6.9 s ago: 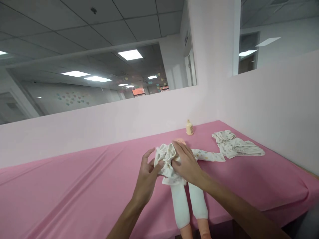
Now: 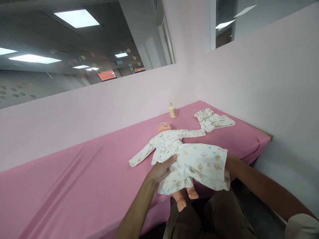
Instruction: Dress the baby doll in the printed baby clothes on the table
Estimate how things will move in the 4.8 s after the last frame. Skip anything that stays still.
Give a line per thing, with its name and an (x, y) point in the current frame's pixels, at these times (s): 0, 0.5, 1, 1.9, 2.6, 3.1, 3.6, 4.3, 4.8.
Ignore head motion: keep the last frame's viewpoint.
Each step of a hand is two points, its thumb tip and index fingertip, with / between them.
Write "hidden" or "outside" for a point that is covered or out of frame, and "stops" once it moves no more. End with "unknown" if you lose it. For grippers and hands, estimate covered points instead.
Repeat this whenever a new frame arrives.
printed white baby pants: (197, 166) (191, 169) (166, 179) (158, 213) (170, 224) (172, 219) (170, 210) (168, 196) (167, 194)
baby doll in printed shirt: (168, 144) (168, 144) (168, 144) (168, 144) (165, 151) stops
left hand: (178, 157)/(184, 156) (188, 169)/(194, 171) (142, 165)/(138, 163) (145, 197)/(145, 191) (155, 201)/(159, 194) (152, 195)/(156, 186) (151, 194)/(160, 185) (153, 201)/(160, 182) (163, 205)/(162, 195)

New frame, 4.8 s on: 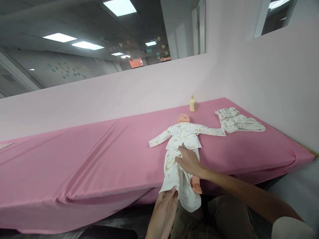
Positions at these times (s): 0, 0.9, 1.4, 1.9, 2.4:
printed white baby pants: (178, 178) (178, 169) (182, 179) (191, 169) (188, 160)
left hand: (175, 185)/(175, 177) (173, 190)/(167, 181) (191, 166)/(187, 162) (173, 147)/(175, 143) (177, 139)/(180, 138)
right hand: (179, 157)/(180, 157) (206, 169)/(206, 170) (192, 193)/(187, 195) (210, 164)/(209, 169) (191, 141)/(186, 134)

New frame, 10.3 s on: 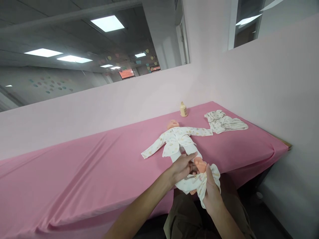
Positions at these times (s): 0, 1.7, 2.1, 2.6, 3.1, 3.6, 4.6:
printed white baby pants: (197, 183) (200, 179) (201, 176) (202, 175) (201, 174) (200, 171) (199, 168)
left hand: (198, 153)/(197, 160) (209, 194)/(200, 166) (203, 192)/(204, 171) (201, 183)/(206, 170) (199, 179)/(201, 166) (200, 175)/(201, 161) (205, 175)/(203, 169)

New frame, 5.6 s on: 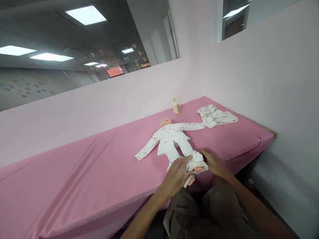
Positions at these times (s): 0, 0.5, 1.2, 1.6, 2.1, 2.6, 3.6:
printed white baby pants: (192, 165) (187, 170) (188, 164) (187, 165) stops
left hand: (192, 172)/(193, 157) (171, 171)/(175, 166) (167, 152)/(167, 153) (170, 163)/(167, 165) (162, 151)/(159, 155) unknown
right hand: (198, 160)/(200, 159) (196, 158)/(194, 155) (191, 143)/(192, 144) (180, 145)/(180, 148) (182, 139)/(177, 135) (178, 130)/(177, 132) (191, 150)/(191, 148)

